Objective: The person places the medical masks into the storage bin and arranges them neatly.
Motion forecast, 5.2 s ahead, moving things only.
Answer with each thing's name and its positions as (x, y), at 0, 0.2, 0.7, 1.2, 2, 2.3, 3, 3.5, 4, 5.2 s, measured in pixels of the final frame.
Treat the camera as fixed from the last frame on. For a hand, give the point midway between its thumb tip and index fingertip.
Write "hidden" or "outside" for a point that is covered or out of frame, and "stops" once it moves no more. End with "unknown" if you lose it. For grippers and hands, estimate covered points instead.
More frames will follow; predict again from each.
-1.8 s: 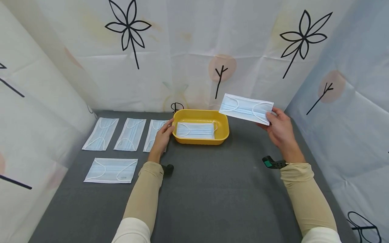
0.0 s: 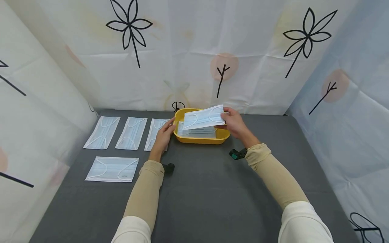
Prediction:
light blue medical mask: (204, 117) (200, 120) (196, 122) (196, 125) (196, 129) stops
left hand: (174, 120) (174, 121) (174, 120) (174, 121) (174, 120) (174, 120) (174, 120) (175, 120) (173, 118) (156, 135)
right hand: (219, 111) (215, 113) (210, 116) (208, 117) (205, 120) (205, 124) (225, 125) stops

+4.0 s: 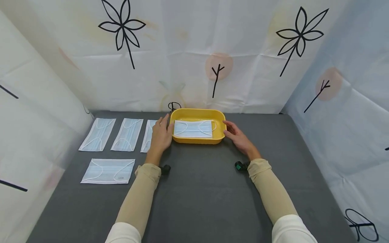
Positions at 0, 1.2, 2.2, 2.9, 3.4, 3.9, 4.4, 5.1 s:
light blue medical mask: (150, 136) (150, 136) (154, 135) (147, 132) (143, 123) (151, 117) (165, 114) (180, 117)
left hand: (168, 118) (152, 135) (144, 139) (137, 138) (129, 128) (135, 119) (148, 113) (164, 113)

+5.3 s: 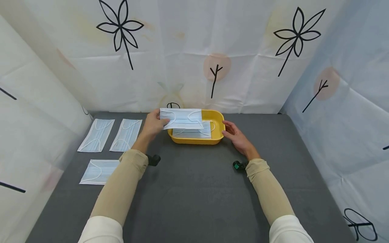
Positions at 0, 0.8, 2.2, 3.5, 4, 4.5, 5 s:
light blue medical mask: (181, 119) (193, 125) (191, 130) stops
left hand: (166, 115) (177, 118) (181, 114) (155, 123) (133, 127) (122, 130) (119, 136)

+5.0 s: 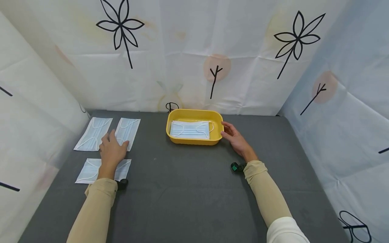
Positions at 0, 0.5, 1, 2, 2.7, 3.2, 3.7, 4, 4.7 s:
light blue medical mask: (125, 134) (125, 134) (125, 135) (126, 129) (136, 122) (147, 119) (159, 114) (167, 114) (180, 117)
left hand: (117, 136) (115, 138) (112, 138) (112, 135) (120, 124) (129, 118) (141, 112) (149, 111) (163, 112)

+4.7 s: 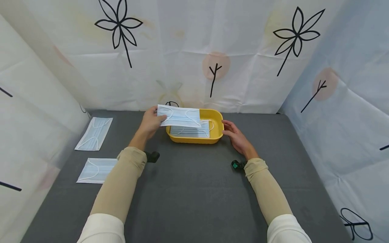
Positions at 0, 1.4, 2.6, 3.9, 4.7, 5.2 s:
light blue medical mask: (179, 116) (192, 125) (190, 129) stops
left hand: (162, 111) (178, 116) (179, 113) (146, 115) (113, 125) (91, 133)

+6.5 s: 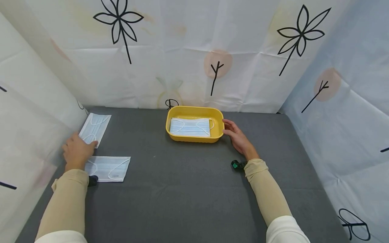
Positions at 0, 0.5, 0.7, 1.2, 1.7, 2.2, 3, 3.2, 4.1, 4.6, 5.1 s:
light blue medical mask: (94, 130) (94, 131) (94, 131) (92, 130) (93, 129) (94, 125) (111, 115) (115, 113) (146, 106) (161, 105) (174, 108)
left hand: (82, 139) (81, 138) (80, 139) (77, 137) (79, 135) (78, 133) (91, 118) (95, 115) (125, 104) (141, 101) (155, 102)

